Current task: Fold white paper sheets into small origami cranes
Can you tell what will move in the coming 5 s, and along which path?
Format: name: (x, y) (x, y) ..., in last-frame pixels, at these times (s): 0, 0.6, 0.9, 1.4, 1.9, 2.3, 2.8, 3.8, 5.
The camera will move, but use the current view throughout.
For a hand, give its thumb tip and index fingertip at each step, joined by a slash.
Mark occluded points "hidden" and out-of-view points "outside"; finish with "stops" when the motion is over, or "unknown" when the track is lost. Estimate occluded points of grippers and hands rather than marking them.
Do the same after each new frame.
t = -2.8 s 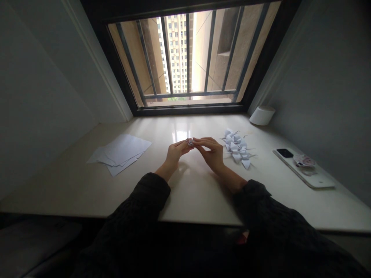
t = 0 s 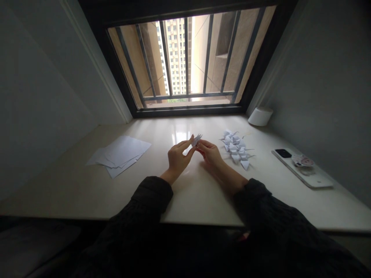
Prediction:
white origami paper crane: (197, 141) (195, 141) (193, 143) (193, 143) (191, 143) (191, 143) (190, 145) (195, 147) (193, 144)
left hand: (196, 148)/(196, 137) (192, 144)/(193, 141) (192, 144)/(191, 141) (193, 145)/(192, 141) (190, 142)/(186, 135) (191, 142)/(188, 138) (189, 143)/(188, 140) (198, 152)/(197, 151) (196, 147)/(195, 148)

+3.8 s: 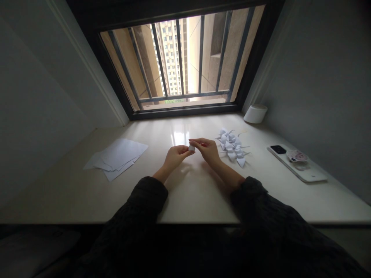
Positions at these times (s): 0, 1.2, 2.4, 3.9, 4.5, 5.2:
white origami paper crane: (191, 148) (189, 144) (188, 143) (187, 142) stops
left hand: (194, 152)/(193, 151) (192, 147)/(191, 148) (192, 147)/(191, 147) (190, 145)/(190, 146) stops

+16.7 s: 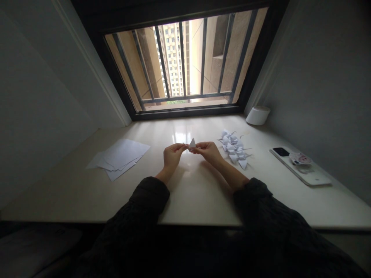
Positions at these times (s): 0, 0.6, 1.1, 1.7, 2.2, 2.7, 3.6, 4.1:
right hand: (190, 149)/(191, 149) (190, 149)/(191, 148) (191, 148)/(191, 147) (192, 146)/(192, 146) (196, 141)/(194, 145) (192, 148)/(192, 150) (193, 144)/(193, 147) (192, 144)/(192, 150)

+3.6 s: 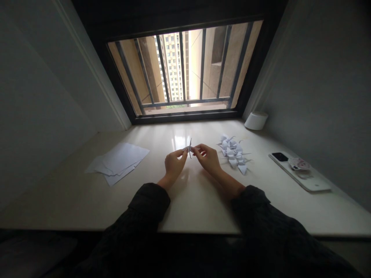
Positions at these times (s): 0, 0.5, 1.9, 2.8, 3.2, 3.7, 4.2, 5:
white origami paper crane: (190, 149) (190, 150) (190, 150) (191, 149) (192, 153) (191, 150) (193, 152) (196, 155)
right hand: (192, 149)/(193, 152) (192, 150)/(192, 155) (196, 145)/(194, 154) (196, 144)/(195, 154) (193, 146)/(197, 157) (193, 151)/(191, 141) (194, 151)/(190, 146) (199, 149)/(194, 151)

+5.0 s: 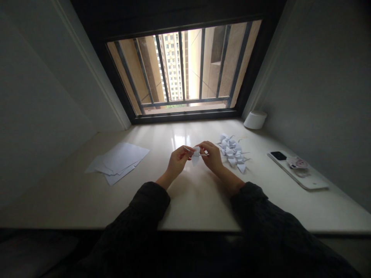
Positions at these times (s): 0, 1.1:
white origami paper crane: (196, 154) (187, 148)
left hand: (193, 152)/(194, 152) (182, 147)/(184, 144)
right hand: (199, 148)/(194, 150) (191, 148)/(187, 159)

